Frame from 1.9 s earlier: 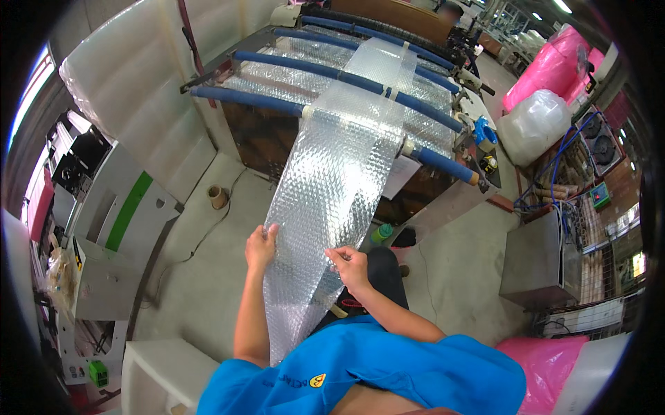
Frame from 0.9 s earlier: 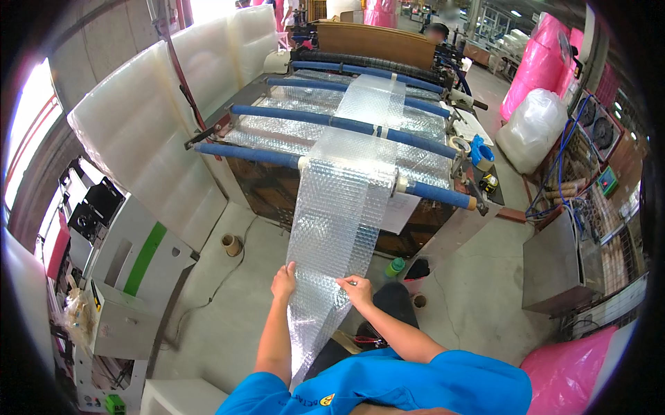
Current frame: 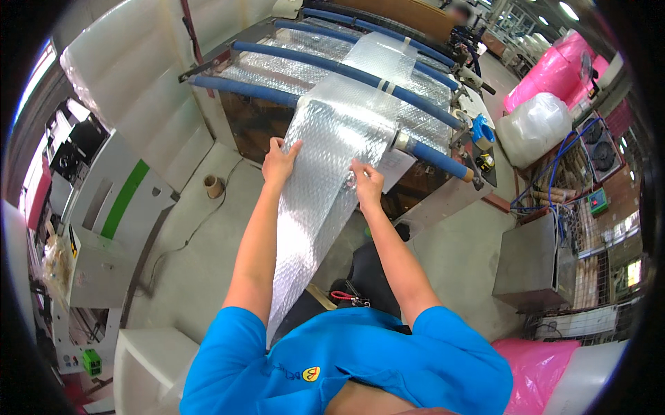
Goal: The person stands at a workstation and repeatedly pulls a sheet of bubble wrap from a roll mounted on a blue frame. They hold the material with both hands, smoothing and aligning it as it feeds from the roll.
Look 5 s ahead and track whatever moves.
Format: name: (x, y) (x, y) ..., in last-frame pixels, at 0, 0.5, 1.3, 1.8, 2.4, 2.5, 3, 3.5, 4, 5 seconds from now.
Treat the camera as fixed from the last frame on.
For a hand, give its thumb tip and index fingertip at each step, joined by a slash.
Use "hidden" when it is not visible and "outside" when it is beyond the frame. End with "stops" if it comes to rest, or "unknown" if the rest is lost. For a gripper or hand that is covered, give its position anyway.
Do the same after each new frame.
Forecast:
clear bubble wrap sheet: (320, 187) (312, 204) (322, 196) (322, 193) (325, 185) (323, 187) (320, 176) (308, 195) (316, 195) (320, 188)
left hand: (300, 147)/(282, 147) (262, 209)/(249, 209) (270, 209)/(266, 216) (278, 203)/(271, 211) (279, 202)/(273, 208) (281, 192)/(275, 198) (303, 135)/(288, 143) (261, 211)/(247, 212) (254, 213)/(252, 226) (267, 212)/(263, 221)
right hand: (353, 166)/(350, 174) (341, 228)/(330, 232) (321, 236)/(321, 235) (324, 229)/(326, 230) (325, 229)/(327, 229) (328, 218)/(329, 218) (358, 155)/(357, 155) (341, 225)/(333, 223) (317, 241)/(317, 241) (320, 235)/(321, 235)

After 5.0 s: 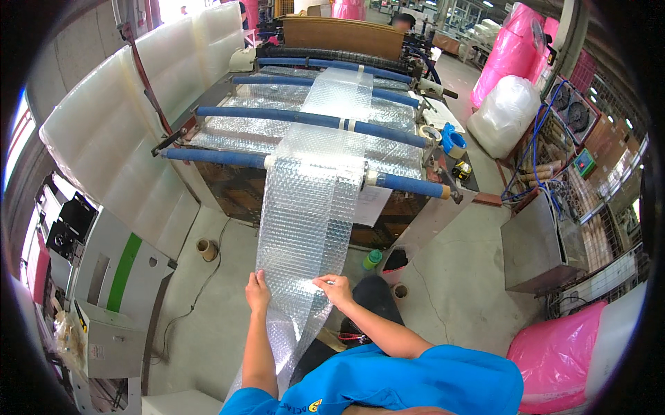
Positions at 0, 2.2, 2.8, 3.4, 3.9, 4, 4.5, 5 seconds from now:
clear bubble wrap sheet: (306, 239) (306, 243) (307, 243) (307, 237) (305, 233) (306, 233) (298, 255) (306, 245)
left hand: (260, 271)/(259, 279) (272, 269)/(262, 273) (274, 269)/(263, 273) (275, 252)/(262, 254) (284, 197)/(265, 195) (290, 216)/(265, 210) (259, 281)/(244, 279) (261, 274)/(256, 281)
right hand: (315, 282)/(316, 283) (315, 280)/(318, 282) (317, 280)/(319, 281) (320, 266)/(322, 266) (335, 199)/(337, 203) (335, 213)/(334, 219) (327, 284)/(321, 280) (316, 291)/(317, 292)

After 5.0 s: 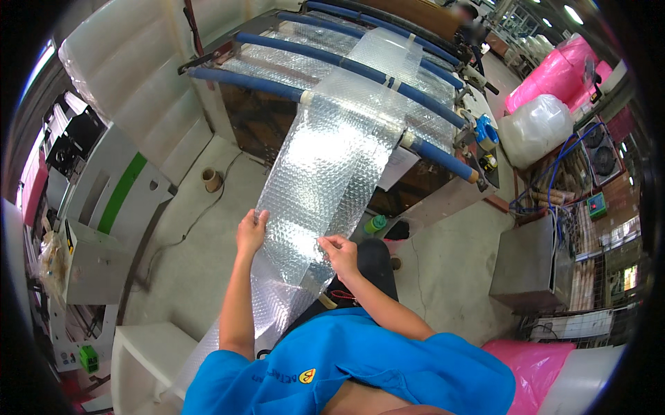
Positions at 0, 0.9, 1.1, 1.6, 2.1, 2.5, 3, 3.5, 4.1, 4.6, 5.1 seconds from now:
clear bubble wrap sheet: (320, 192) (320, 180) (321, 179) (322, 167) (317, 184) (314, 185) (313, 192) (313, 194) (312, 186) (316, 170) (312, 181)
left hand: (266, 212)/(259, 220) (275, 204)/(269, 208) (275, 207)/(269, 210) (290, 152)/(281, 155) (287, 205)/(262, 197) (264, 210)/(251, 214) (269, 209)/(260, 212) (270, 208)/(261, 211) (273, 206)/(267, 208) (296, 135)/(286, 135) (278, 201)/(259, 198)
right hand: (320, 241)/(320, 242) (320, 229)/(320, 231) (318, 232)/(320, 233) (342, 175)/(344, 176) (330, 218)/(327, 217) (327, 230)/(326, 226) (505, 267)/(508, 264) (535, 375)/(533, 374) (315, 240)/(317, 240) (343, 166)/(345, 170) (329, 215)/(321, 219)

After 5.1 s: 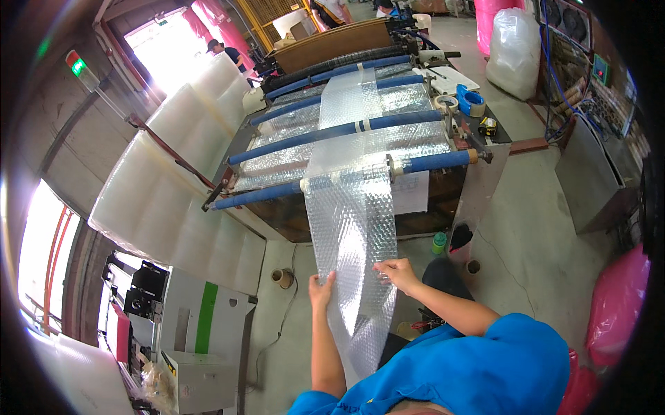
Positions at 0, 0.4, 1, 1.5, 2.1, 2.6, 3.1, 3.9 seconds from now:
left hand: (333, 273)/(318, 277) (308, 280)/(311, 291) (333, 279)/(325, 284) (338, 272)/(333, 278) (334, 253)/(327, 257) (329, 223)/(313, 225) (315, 284)/(309, 287) (337, 274)/(330, 275)
right hand: (376, 265)/(373, 270) (373, 279)/(371, 277) (374, 281)/(378, 283) (376, 276)/(381, 277) (373, 256)/(379, 257) (371, 217)/(372, 223) (376, 278)/(374, 281) (376, 281)/(379, 283)

